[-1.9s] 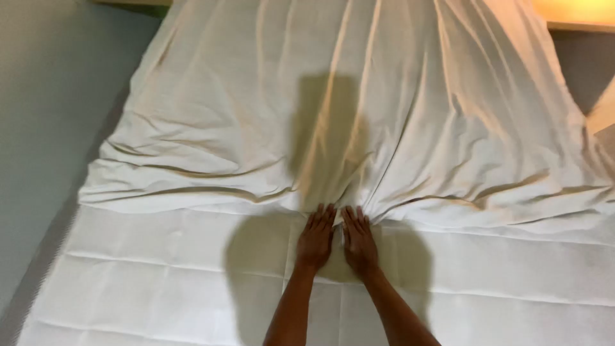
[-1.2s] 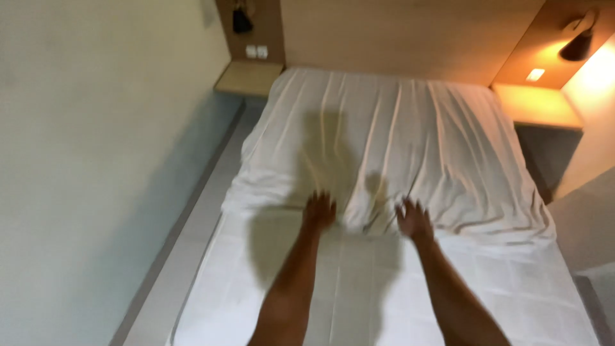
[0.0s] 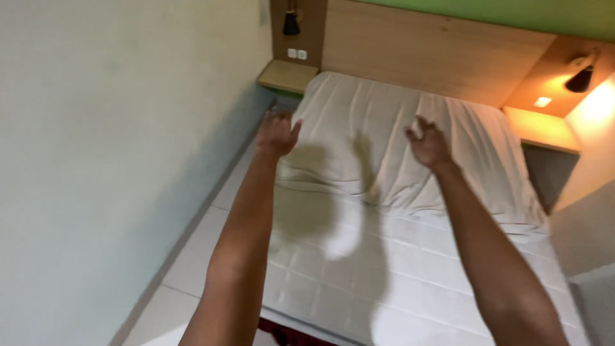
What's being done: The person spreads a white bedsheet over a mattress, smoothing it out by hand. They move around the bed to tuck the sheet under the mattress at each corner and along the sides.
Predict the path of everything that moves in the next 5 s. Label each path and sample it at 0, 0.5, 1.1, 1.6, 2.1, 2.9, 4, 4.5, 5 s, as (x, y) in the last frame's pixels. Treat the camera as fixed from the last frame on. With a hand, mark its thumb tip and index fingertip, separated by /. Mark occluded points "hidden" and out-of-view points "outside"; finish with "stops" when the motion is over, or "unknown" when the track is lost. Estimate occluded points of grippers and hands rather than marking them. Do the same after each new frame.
white bedsheet: (404, 144) (404, 144) (404, 144) (404, 144) (331, 139) (338, 153) (343, 152) (327, 160) (331, 167)
left hand: (299, 122)/(288, 112) (254, 105)/(242, 90) (258, 99)/(255, 87) (274, 151)/(273, 142) (282, 179)/(282, 168) (289, 165)/(292, 161) (286, 171)/(288, 163) (271, 188)/(275, 180) (276, 193)/(277, 182)
right hand: (406, 129)/(419, 115) (352, 101)/(365, 88) (312, 107)/(324, 98) (293, 141)/(305, 135) (289, 182)/(299, 174) (299, 171)/(302, 166) (293, 172)/(298, 166) (277, 190)/(283, 183) (285, 196)/(295, 188)

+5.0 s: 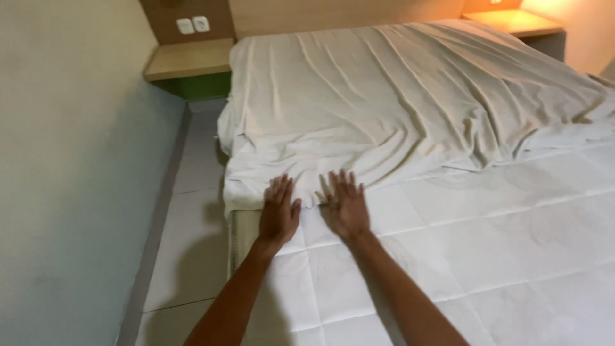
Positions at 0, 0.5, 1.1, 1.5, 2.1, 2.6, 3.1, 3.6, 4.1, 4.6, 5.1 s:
white bedsheet: (399, 96) (409, 90) (417, 87) (415, 92) (415, 96) (408, 94) (398, 97) (382, 96) (359, 96) (374, 103) (358, 101)
left hand: (298, 201)/(290, 179) (352, 166)/(357, 146) (356, 164)/(351, 141) (366, 173)/(361, 156) (367, 199)/(366, 183) (370, 211)/(369, 194) (276, 203)/(266, 183) (268, 180)/(268, 170) (269, 182)/(262, 167) (264, 189)/(259, 172) (263, 218)/(263, 199)
right hand: (322, 196)/(331, 174) (400, 157)/(402, 140) (387, 158)/(396, 140) (381, 170)/(386, 154) (387, 192)/(389, 178) (388, 202)/(391, 189) (303, 202)/(309, 180) (300, 176)/(300, 161) (295, 178)/(300, 162) (280, 185)/(281, 168) (285, 205)/(281, 185)

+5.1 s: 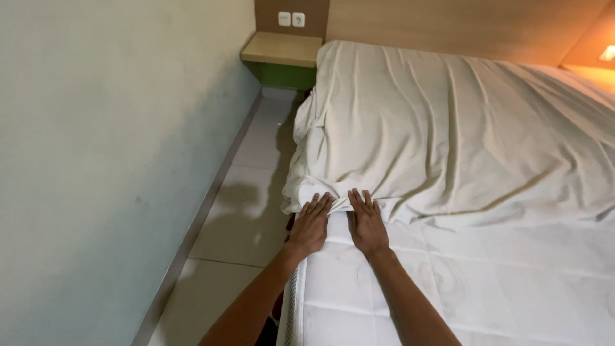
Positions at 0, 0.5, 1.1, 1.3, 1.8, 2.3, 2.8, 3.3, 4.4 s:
white bedsheet: (456, 133) (462, 142) (470, 135) (470, 135) (470, 135) (470, 135) (470, 135) (470, 135) (413, 124)
left hand: (326, 217)/(330, 199) (329, 208)/(321, 189) (339, 71)/(325, 48) outside outside outside outside (321, 14)/(319, 9) (326, 89)/(324, 86)
right hand: (350, 211)/(352, 191) (350, 215)/(349, 192) (422, 80)/(429, 68) (438, 23)/(443, 19) outside outside outside (345, 9)/(358, 8) (343, 93)/(351, 88)

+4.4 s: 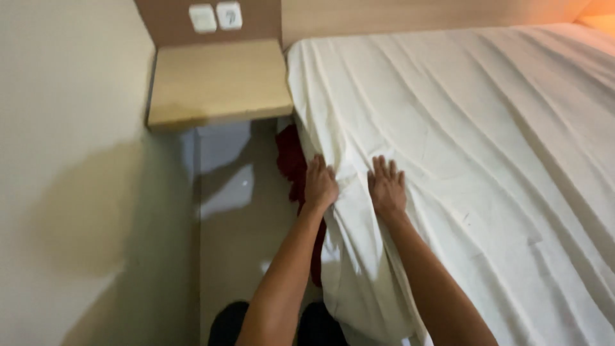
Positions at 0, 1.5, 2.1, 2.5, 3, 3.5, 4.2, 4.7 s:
white bedsheet: (471, 178) (492, 161) (499, 181) (521, 178) stops
left hand: (329, 168)/(318, 157) (363, 182)/(361, 161) (385, 199)/(376, 175) (408, 187)/(394, 159) outside/(573, 34) unknown
right hand: (366, 175)/(376, 159) (389, 178)/(394, 164) (418, 195)/(429, 180) (451, 182)/(461, 164) outside unknown

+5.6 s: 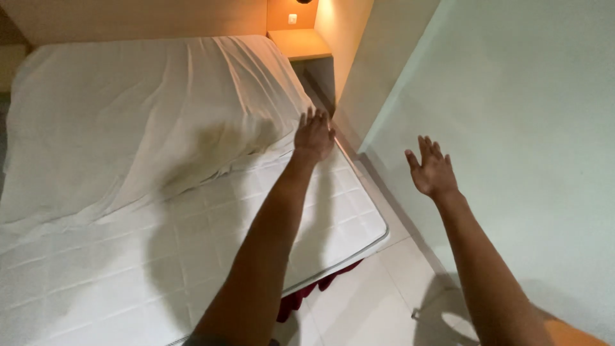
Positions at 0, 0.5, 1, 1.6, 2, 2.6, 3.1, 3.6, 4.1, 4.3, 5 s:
white bedsheet: (159, 120) (159, 120) (159, 120) (237, 119) (242, 117) (242, 128) (234, 117) (232, 114) (228, 110) (241, 117) (231, 118)
left hand: (337, 129)/(328, 110) (309, 81)/(292, 72) (307, 108)/(295, 101) (305, 141)/(295, 134) (310, 144)/(304, 136) (314, 156)/(308, 147) (311, 156)/(305, 146) (296, 134)/(292, 125) (285, 131)/(280, 123) (291, 132)/(284, 121) (301, 145)/(297, 136)
right hand: (411, 150)/(426, 136) (376, 71)/(381, 58) (328, 93)/(330, 81) (309, 137)/(307, 127) (317, 135)/(313, 129) (324, 147)/(319, 140) (319, 144)/(318, 134) (310, 132)/(306, 122) (299, 129)/(296, 122) (302, 135)/(304, 123) (306, 140)/(303, 131)

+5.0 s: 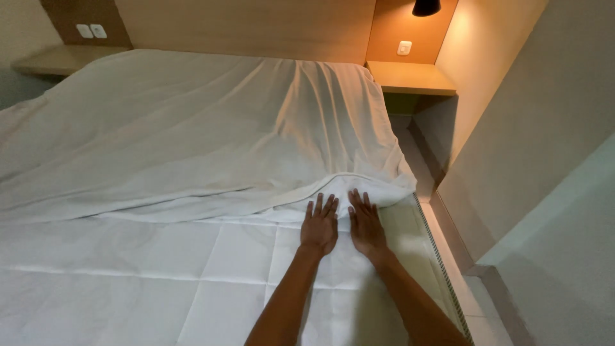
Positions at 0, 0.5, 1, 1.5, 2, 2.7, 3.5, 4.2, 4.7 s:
white bedsheet: (216, 135) (220, 129) (206, 137) (213, 127) (228, 131) (209, 131) (203, 141) (212, 133) (226, 132)
left hand: (336, 217)/(336, 199) (357, 254)/(363, 232) (325, 228)/(321, 205) (289, 199)/(290, 187) (299, 191)/(294, 177) (283, 206)/(283, 190) (284, 242)/(285, 224) (294, 234)/(286, 209) (353, 231)/(353, 214)
right hand: (349, 211)/(349, 193) (381, 242)/(380, 222) (351, 235)/(362, 209) (305, 212)/(304, 199) (316, 198)/(318, 185) (291, 206)/(293, 192) (295, 246)/(290, 229) (313, 237)/(315, 216) (366, 220)/(372, 205)

